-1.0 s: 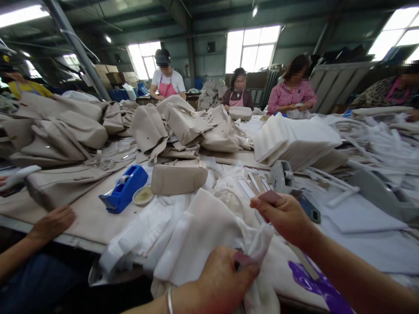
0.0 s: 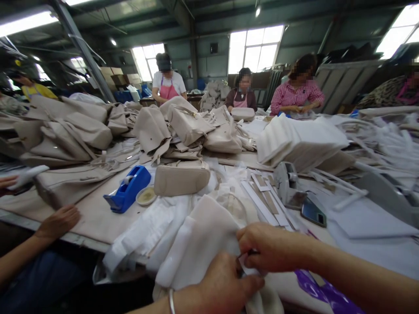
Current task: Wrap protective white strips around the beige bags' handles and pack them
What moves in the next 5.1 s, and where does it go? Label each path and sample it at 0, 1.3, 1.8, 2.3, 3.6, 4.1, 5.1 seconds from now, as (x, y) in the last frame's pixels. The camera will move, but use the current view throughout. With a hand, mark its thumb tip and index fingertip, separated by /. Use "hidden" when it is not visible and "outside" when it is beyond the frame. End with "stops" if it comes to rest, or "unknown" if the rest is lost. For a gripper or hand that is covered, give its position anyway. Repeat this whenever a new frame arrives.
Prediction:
beige handbag with wrapped handles: (211, 249) (206, 243) (206, 258) (209, 241) (200, 247) (216, 247) (210, 251)
small white paper strip: (246, 265) (226, 271) hidden hidden (227, 271) (241, 261) hidden
left hand: (257, 282)/(253, 288) (134, 198)/(116, 209) unknown
right hand: (251, 266)/(254, 270) (209, 189)/(214, 194) (196, 225)/(200, 227) (199, 221)/(203, 217) unknown

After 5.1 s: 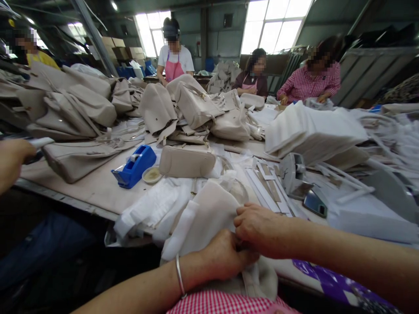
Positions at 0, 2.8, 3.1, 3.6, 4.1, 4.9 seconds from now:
left hand: (255, 255)/(252, 262) (260, 252)/(256, 262) (262, 249)/(257, 260) (255, 251)/(254, 259) (252, 251)/(250, 257) (265, 254)/(261, 263)

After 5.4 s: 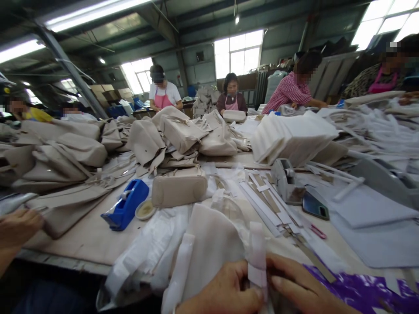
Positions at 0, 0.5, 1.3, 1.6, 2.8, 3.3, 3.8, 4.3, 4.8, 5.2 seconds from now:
beige handbag with wrapped handles: (215, 253) (230, 254) (228, 242) (228, 270) stops
small white paper strip: (257, 276) (263, 271) (271, 264) stops
long beige strap in translucent wrap: (219, 196) (219, 196) (216, 184) (208, 205) (219, 171) (218, 212) (203, 208) (205, 202) (196, 196) (180, 198)
left hand: (269, 300)/(279, 291) (197, 258)/(194, 227) (201, 260)/(197, 227) (196, 214)/(211, 192) (193, 190)/(205, 194) (207, 212)/(231, 228) (212, 222)/(217, 228) (212, 220)/(216, 233) (203, 199)/(208, 210) (185, 205)/(187, 225)

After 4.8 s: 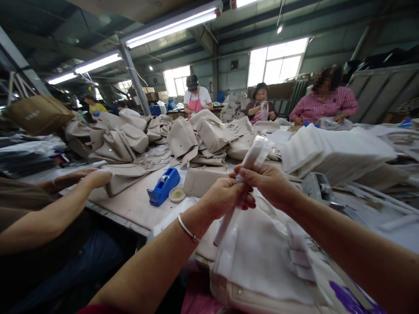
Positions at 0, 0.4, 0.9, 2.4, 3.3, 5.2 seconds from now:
long beige strap in translucent wrap: (244, 179) (239, 173) hidden (234, 204) (240, 201) (235, 198)
right hand: (238, 171)/(232, 174) (244, 168)/(234, 151) unknown

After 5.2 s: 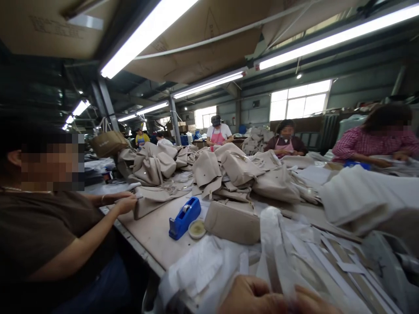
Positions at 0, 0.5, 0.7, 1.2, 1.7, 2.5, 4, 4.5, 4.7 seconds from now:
beige handbag with wrapped handles: (304, 283) (304, 283) (304, 283) (304, 283) (304, 283) (304, 283) (304, 283) outside outside
long beige strap in translucent wrap: (275, 253) (283, 245) (282, 250) (280, 262) (282, 273) (286, 273) (292, 289) (299, 299) (298, 298)

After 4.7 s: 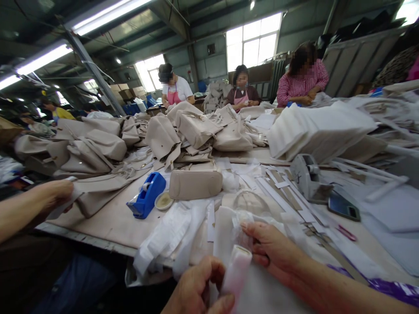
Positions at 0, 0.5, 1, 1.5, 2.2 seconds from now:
beige handbag with wrapped handles: (254, 260) (262, 273) (252, 275) (243, 275) (247, 267)
long beige strap in translucent wrap: (242, 231) (240, 240) (235, 251) (231, 250) (231, 247)
left hand: (232, 296)/(228, 285) (246, 281)/(251, 290) (238, 281)/(236, 279) (235, 272)/(236, 272) (238, 274)/(238, 256)
right hand: (241, 223)/(249, 233) (236, 267)/(243, 272) (231, 266)/(241, 289) (227, 269)/(229, 280) (254, 243)/(245, 239)

